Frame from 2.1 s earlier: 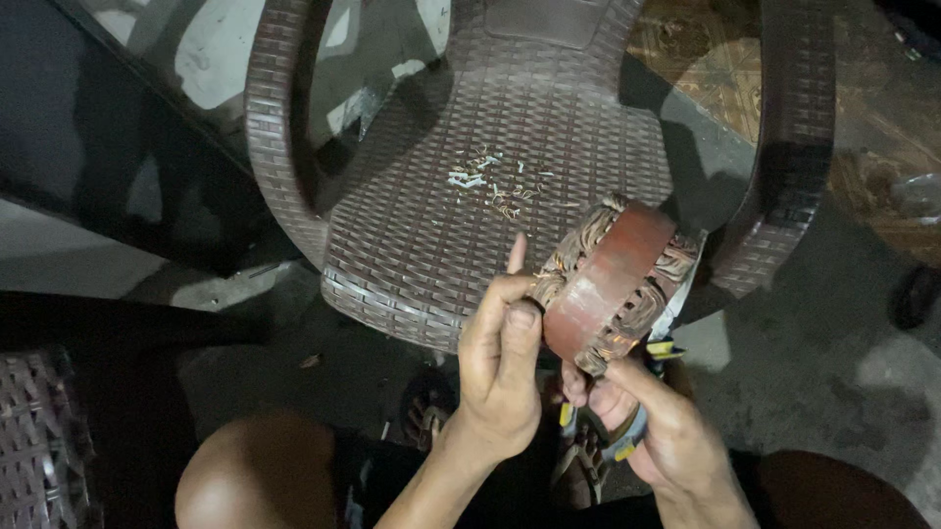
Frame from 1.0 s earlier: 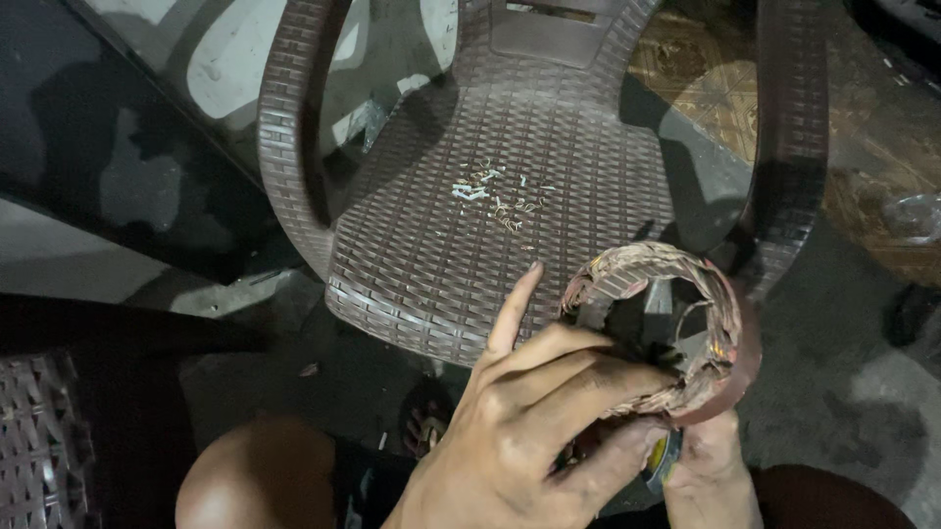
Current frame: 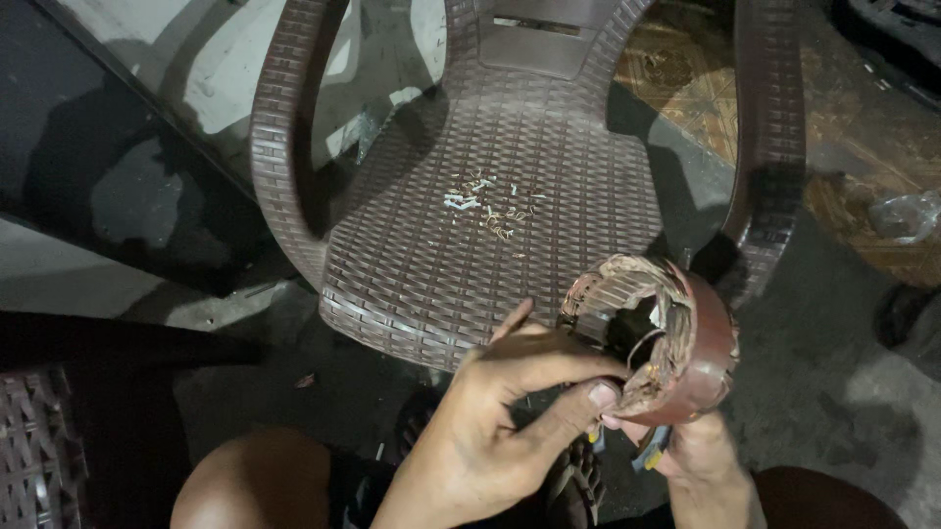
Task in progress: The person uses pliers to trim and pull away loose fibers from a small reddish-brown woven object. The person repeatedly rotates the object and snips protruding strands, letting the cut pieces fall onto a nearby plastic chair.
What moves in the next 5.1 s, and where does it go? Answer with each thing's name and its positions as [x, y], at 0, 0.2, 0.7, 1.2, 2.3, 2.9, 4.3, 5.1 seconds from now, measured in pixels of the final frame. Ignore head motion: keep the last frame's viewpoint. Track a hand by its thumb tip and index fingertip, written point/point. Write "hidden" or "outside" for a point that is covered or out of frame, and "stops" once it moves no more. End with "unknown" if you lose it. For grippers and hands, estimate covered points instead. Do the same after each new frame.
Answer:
reddish-brown ring with wire windings (motor stator): [650, 339] [657, 348] [666, 362] [695, 335] [604, 312] [604, 321] [607, 314] [577, 292]
long-nose pliers with yellow and black handles: [644, 432] [649, 445] [644, 459] [645, 423] [733, 404] [726, 405] [730, 418] [617, 432]
left hand: [611, 398]/[621, 378] [622, 413]/[629, 400] [643, 426]/[645, 415] [588, 354]/[612, 333] [516, 335]/[594, 290] [498, 336]/[585, 286] [496, 325]/[595, 288] [492, 331]/[538, 265]
right hand: [665, 386]/[620, 361] [686, 398]/[657, 307] [676, 408]/[688, 321] [696, 361]/[699, 292] [649, 367]/[719, 338] [646, 389]/[696, 362] [664, 418]/[714, 377] [605, 452]/[616, 409]

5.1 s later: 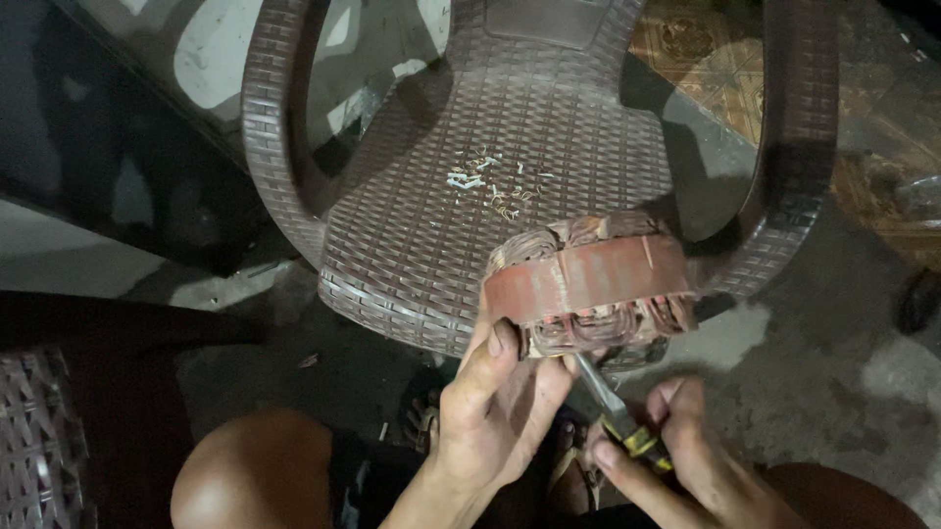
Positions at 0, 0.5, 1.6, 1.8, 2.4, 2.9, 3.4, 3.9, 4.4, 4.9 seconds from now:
reddish-brown ring with wire windings (motor stator): [588, 284] [536, 277] [499, 267] [503, 271] [535, 283] [519, 266] [521, 271] [496, 261] [478, 252] [493, 254]
long-nose pliers with yellow and black handles: [625, 426] [604, 419] [567, 400] [568, 393] [555, 390] [543, 385] [548, 382] [549, 397] [562, 389] [545, 393]
left hand: [496, 324]/[547, 253] [494, 358]/[521, 250] [469, 349]/[523, 242] [475, 357]/[522, 246] [510, 346]/[537, 267] [496, 323]/[533, 248] [483, 305]/[531, 250] [412, 252]/[529, 241] [415, 280]/[496, 224] [447, 300]/[517, 230]
right hand: [611, 447]/[625, 402] [614, 428]/[580, 405] [560, 429]/[569, 371] [567, 422]/[579, 387] [549, 412]/[570, 379] [535, 393]/[558, 376] [537, 401]/[541, 369] [534, 424]/[539, 412] [561, 415]/[543, 411] [562, 407]/[533, 410]

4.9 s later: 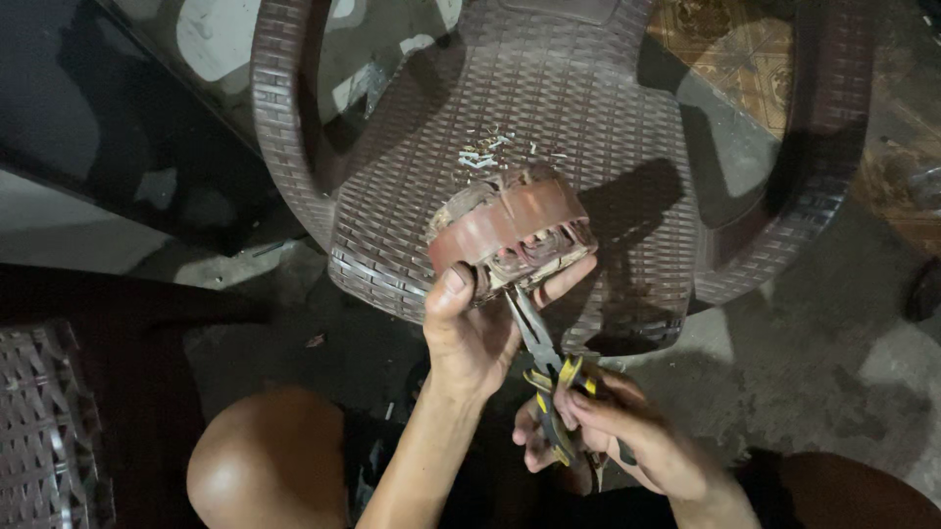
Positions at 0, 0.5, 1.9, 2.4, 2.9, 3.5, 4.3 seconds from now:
reddish-brown ring with wire windings (motor stator): [509, 229] [516, 232] [517, 275] [535, 280] [553, 291] [564, 298] [564, 280]
long-nose pliers with yellow and black handles: [554, 375] [552, 372] [631, 409] [654, 416] [655, 410] [655, 410] [720, 384]
left hand: [461, 276]/[532, 206] [459, 257]/[528, 212] [355, 341]/[522, 237] [382, 354]/[543, 241] [421, 372]/[545, 277] [444, 388]/[538, 255] [423, 317]/[553, 242]
right hand: [572, 389]/[542, 392] [556, 383]/[547, 396] [633, 440]/[603, 397] [665, 451]/[619, 400] [692, 460]/[664, 411] [678, 440]/[642, 391] [712, 427]/[692, 404]

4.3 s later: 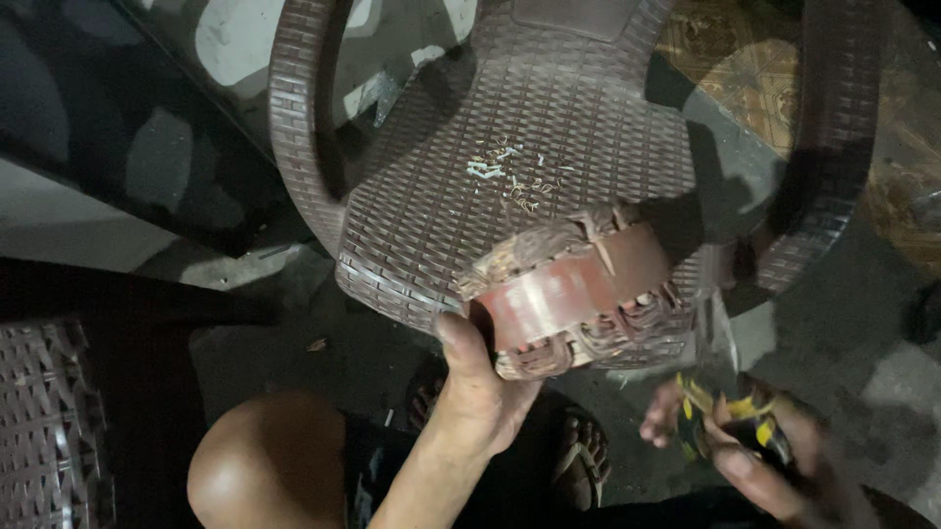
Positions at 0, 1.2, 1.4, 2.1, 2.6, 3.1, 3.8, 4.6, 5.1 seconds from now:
reddish-brown ring with wire windings (motor stator): [570, 291] [674, 263] [662, 271] [654, 298] [653, 339] [653, 367] [661, 356] [512, 297] [507, 301]
long-nose pliers with yellow and black handles: [723, 397] [774, 307] [751, 316] [744, 335] [750, 357] [749, 362] [750, 361] [616, 432] [630, 437]
left hand: [433, 326]/[559, 254] [596, 310]/[599, 268] [606, 318]/[600, 269] [619, 336]/[598, 295] [623, 364]/[607, 297] [629, 393]/[612, 351] [619, 356]/[620, 351] [486, 324]/[484, 357] [498, 341]/[501, 333]
right hand: [715, 440]/[695, 417] [737, 320]/[723, 291] [732, 314]/[722, 317] [733, 347]/[704, 349] [737, 378]/[711, 347] [718, 399]/[705, 382] [727, 398]/[708, 378] [647, 456]/[602, 436] [663, 461]/[609, 448]

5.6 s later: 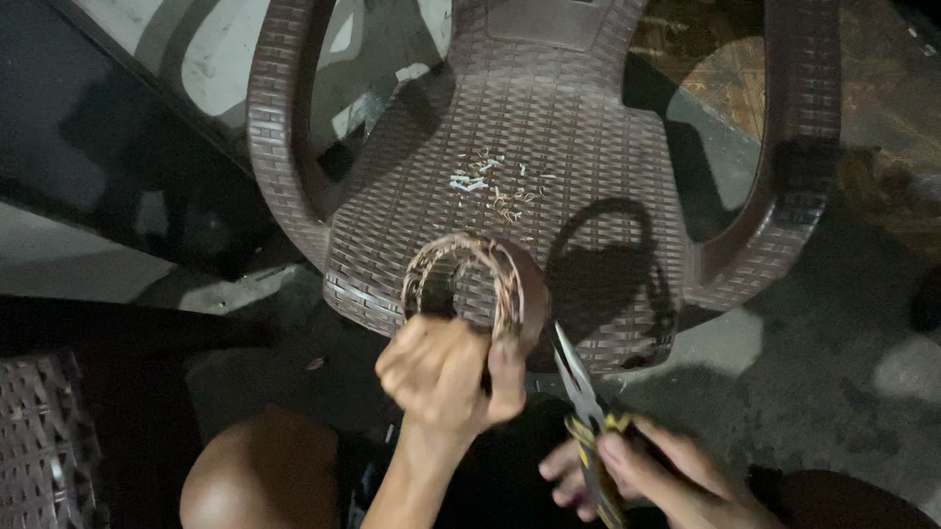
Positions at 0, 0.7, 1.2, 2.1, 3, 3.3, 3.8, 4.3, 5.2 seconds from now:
reddish-brown ring with wire windings (motor stator): [475, 298] [487, 265] [485, 266] [495, 261] [482, 262] [479, 262] [476, 259] stops
long-nose pliers with yellow and black handles: [595, 426] [554, 363] [554, 369] [548, 355] [540, 352] [540, 356] [527, 347] [533, 348] [520, 352]
left hand: [494, 329]/[475, 370] [503, 279]/[482, 300] [497, 272]/[471, 301] [509, 263]/[488, 294] [492, 265]/[474, 298] [490, 264]/[473, 294] [480, 261]/[471, 289] stops
right hand: [609, 425]/[573, 438] [562, 355]/[535, 379] [557, 365]/[537, 387] [550, 346]/[542, 377] [546, 336]/[534, 374] [553, 334]/[565, 384] [538, 333]/[519, 367] [544, 323]/[547, 371] [538, 331]/[501, 359]

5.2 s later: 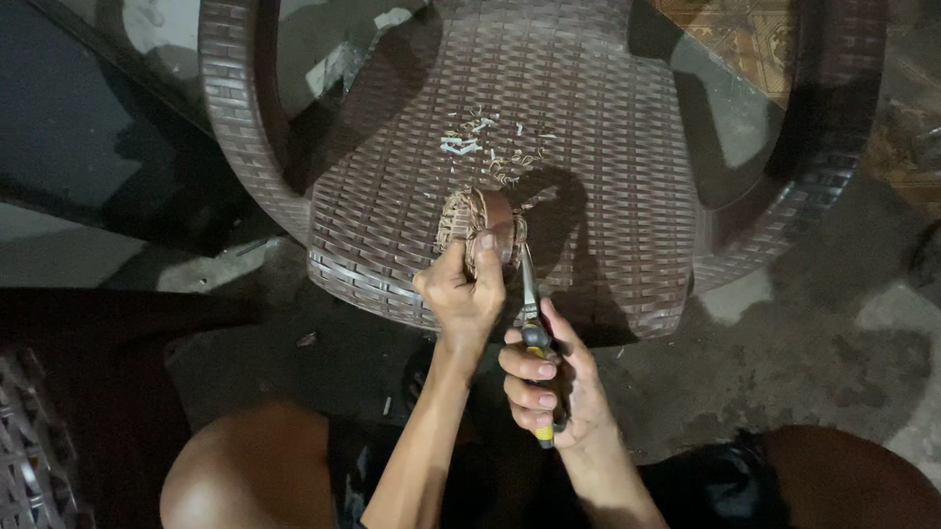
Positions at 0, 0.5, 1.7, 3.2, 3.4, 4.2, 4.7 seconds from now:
reddish-brown ring with wire windings (motor stator): [481, 229] [487, 231] [481, 240] [509, 247] [507, 247] [532, 248] [544, 246]
long-nose pliers with yellow and black handles: [535, 332] [568, 313] [568, 324] [630, 325] [620, 326] [630, 319] [620, 323]
left hand: [484, 237]/[476, 264] [493, 241]/[484, 257] [512, 247]/[497, 263] [510, 210]/[509, 256] [530, 183]/[480, 253] [598, 203]/[554, 254] [553, 133]/[553, 202]
right hand: [554, 309]/[515, 341] [570, 344]/[549, 324] [560, 341]/[581, 322] [631, 356]/[644, 353] [624, 350]/[638, 333] [634, 338]/[622, 341] [621, 341]/[614, 360]

